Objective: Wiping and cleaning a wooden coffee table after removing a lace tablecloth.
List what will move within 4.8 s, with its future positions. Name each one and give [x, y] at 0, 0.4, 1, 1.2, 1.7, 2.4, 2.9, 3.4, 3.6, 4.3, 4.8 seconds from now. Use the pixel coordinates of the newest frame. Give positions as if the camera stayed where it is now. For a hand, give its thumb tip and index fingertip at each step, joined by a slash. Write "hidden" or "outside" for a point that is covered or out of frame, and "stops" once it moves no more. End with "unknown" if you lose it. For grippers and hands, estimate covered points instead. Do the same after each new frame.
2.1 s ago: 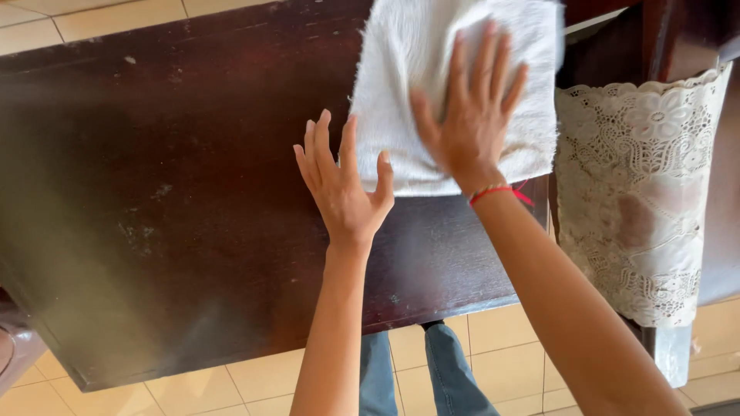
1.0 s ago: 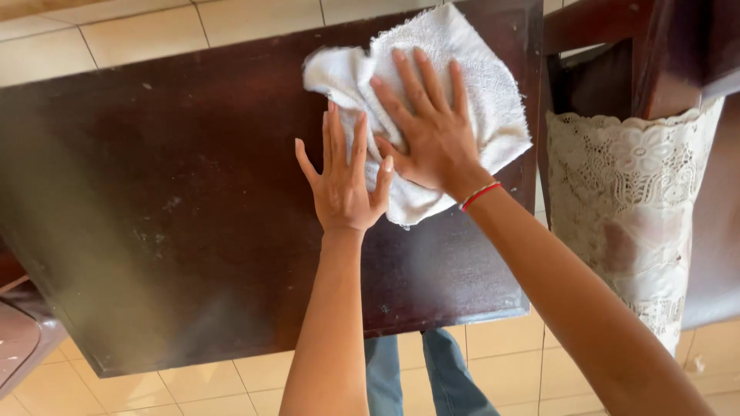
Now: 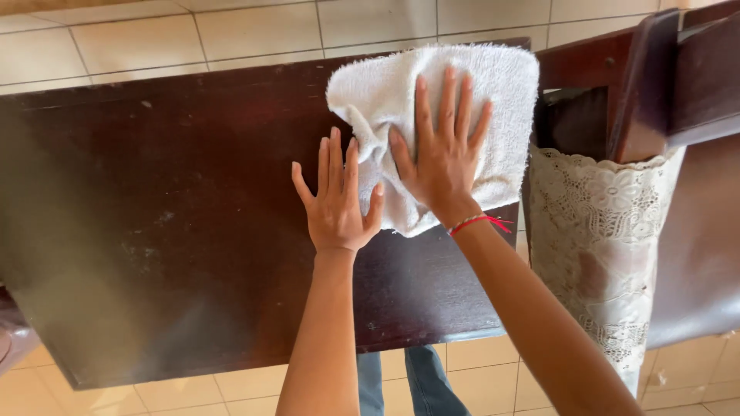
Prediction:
white terry cleaning cloth: [437, 133] [442, 165] [439, 140] [423, 126] [434, 117] [441, 119] [445, 114] [445, 201] [452, 206] [448, 218] [452, 184]
left hand: [377, 179]/[353, 138] [379, 176]/[351, 133] [378, 174]/[344, 133] [377, 174]/[341, 137] [371, 172]/[340, 132] [376, 175]/[348, 134] [375, 171]/[345, 130] [375, 171]/[342, 138] [371, 174]/[343, 146] [404, 198]/[377, 175] [414, 181]/[380, 136]
right hand: [391, 132]/[418, 81] [415, 169]/[444, 112] [390, 152]/[413, 95] [382, 136]/[405, 85] [395, 110]/[429, 60] [400, 126]/[429, 76] [438, 87]/[471, 46] [424, 196]/[449, 143] [424, 204]/[448, 157] [432, 216]/[456, 164] [419, 193]/[438, 139]

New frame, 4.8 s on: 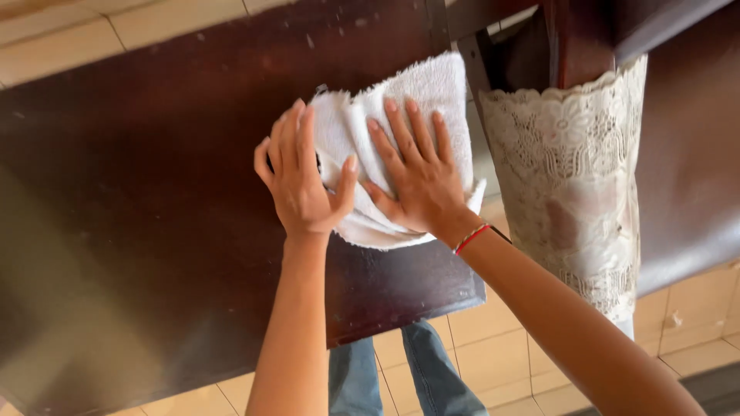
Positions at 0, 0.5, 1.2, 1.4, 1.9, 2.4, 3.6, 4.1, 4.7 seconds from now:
white terry cleaning cloth: [399, 156] [411, 150] [426, 187] [414, 135] [431, 237] [431, 171] [430, 273] [415, 285] [336, 277]
left hand: [350, 156]/[306, 111] [358, 150]/[332, 102] [359, 142]/[333, 104] [358, 135]/[329, 102] [398, 211]/[363, 176] [399, 174]/[367, 134] [390, 249]/[371, 218] [383, 331]/[353, 314] [319, 363]/[292, 351]
right hand: [365, 169]/[378, 108] [401, 150]/[432, 89] [430, 181]/[464, 132] [416, 126]/[457, 78] [422, 224]/[450, 176] [445, 160]/[471, 115] [420, 283]/[432, 234] [387, 295]/[415, 260] [307, 285]/[324, 254]

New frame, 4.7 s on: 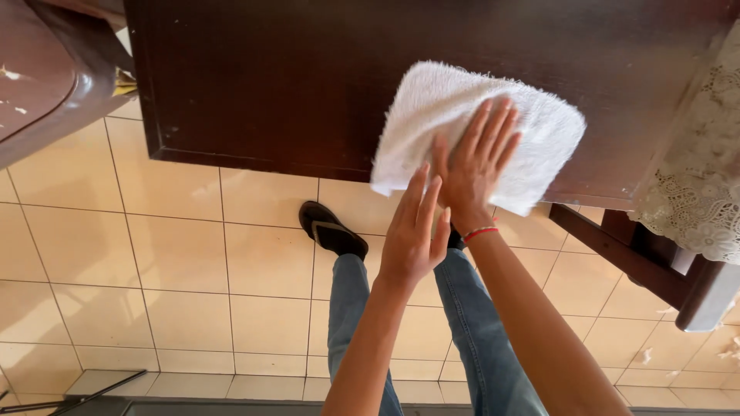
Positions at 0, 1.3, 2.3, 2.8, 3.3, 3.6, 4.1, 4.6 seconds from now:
white terry cleaning cloth: [476, 136] [261, 123] outside outside outside outside outside outside
left hand: [443, 210]/[432, 175] [230, 161]/[205, 131] outside outside outside outside [166, 25]/outside outside
right hand: [433, 138]/[479, 103] [262, 176]/[247, 126] outside outside outside outside outside outside

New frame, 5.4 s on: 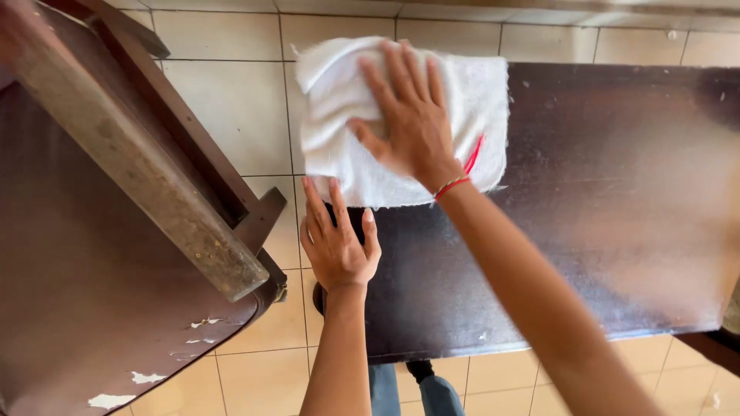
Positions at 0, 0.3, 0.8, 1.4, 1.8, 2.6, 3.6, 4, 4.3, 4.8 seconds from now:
white terry cleaning cloth: [402, 125] [392, 125] [385, 129] [370, 123] [381, 113] [398, 116] [370, 120] [387, 110] [391, 109] [369, 118]
left hand: [367, 212]/[332, 182] [369, 212]/[332, 184] [369, 216]/[328, 187] [372, 212]/[326, 183] [371, 212]/[326, 181] [368, 212]/[322, 183] [360, 206]/[313, 177] stops
right hand: [346, 131]/[355, 67] [319, 148]/[319, 84] [322, 150]/[328, 90] [321, 153]/[322, 92] [319, 104]/[334, 42] [334, 120]/[362, 59] [296, 147]/[298, 85] [316, 108]/[336, 51] [326, 94]/[356, 42] [301, 131]/[313, 73]

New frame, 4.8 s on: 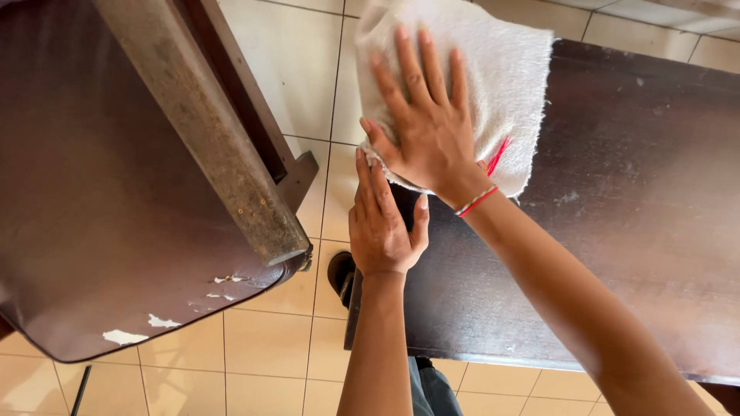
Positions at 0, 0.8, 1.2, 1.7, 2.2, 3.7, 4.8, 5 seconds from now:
white terry cleaning cloth: [453, 98] [497, 93] [499, 91] [547, 92] [712, 111] outside outside outside
left hand: [425, 195]/[377, 157] [422, 193]/[383, 157] [425, 192]/[387, 156] [430, 185]/[388, 147] [588, 60]/[580, 23] [604, 52]/[580, 25] outside outside
right hand: [373, 103]/[398, 36] [457, 55]/[486, 15] [464, 48]/[489, 29] [533, 52]/[553, 38] [698, 64]/[706, 71] outside outside outside

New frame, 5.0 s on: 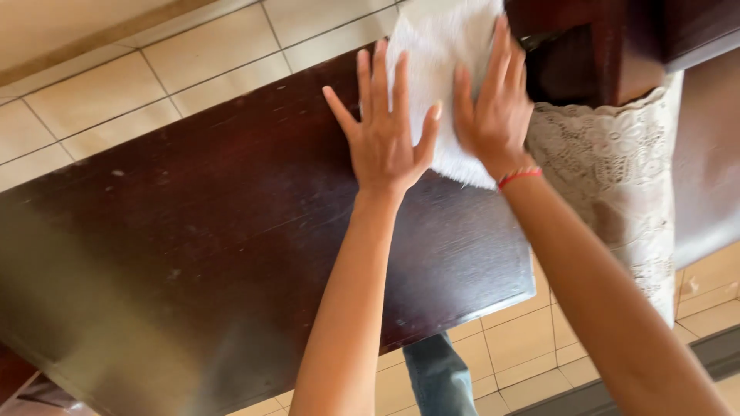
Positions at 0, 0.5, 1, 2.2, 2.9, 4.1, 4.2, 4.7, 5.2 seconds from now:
white terry cleaning cloth: [453, 87] [489, 87] [486, 89] [484, 163] [477, 222] [154, 256] [121, 259] [225, 224] [247, 278]
left hand: [432, 104]/[400, 54] [446, 106]/[433, 54] [448, 107]/[427, 56] [445, 101]/[417, 57] [417, 134]/[406, 105] [106, 337]/[57, 323] [110, 338]/[53, 327] [139, 302]/[102, 289] [192, 296]/[145, 286]
right hand: [465, 70]/[505, 25] [483, 79]/[533, 21] [477, 87]/[512, 29] [460, 180]/[482, 134] [464, 224]/[483, 180] unknown

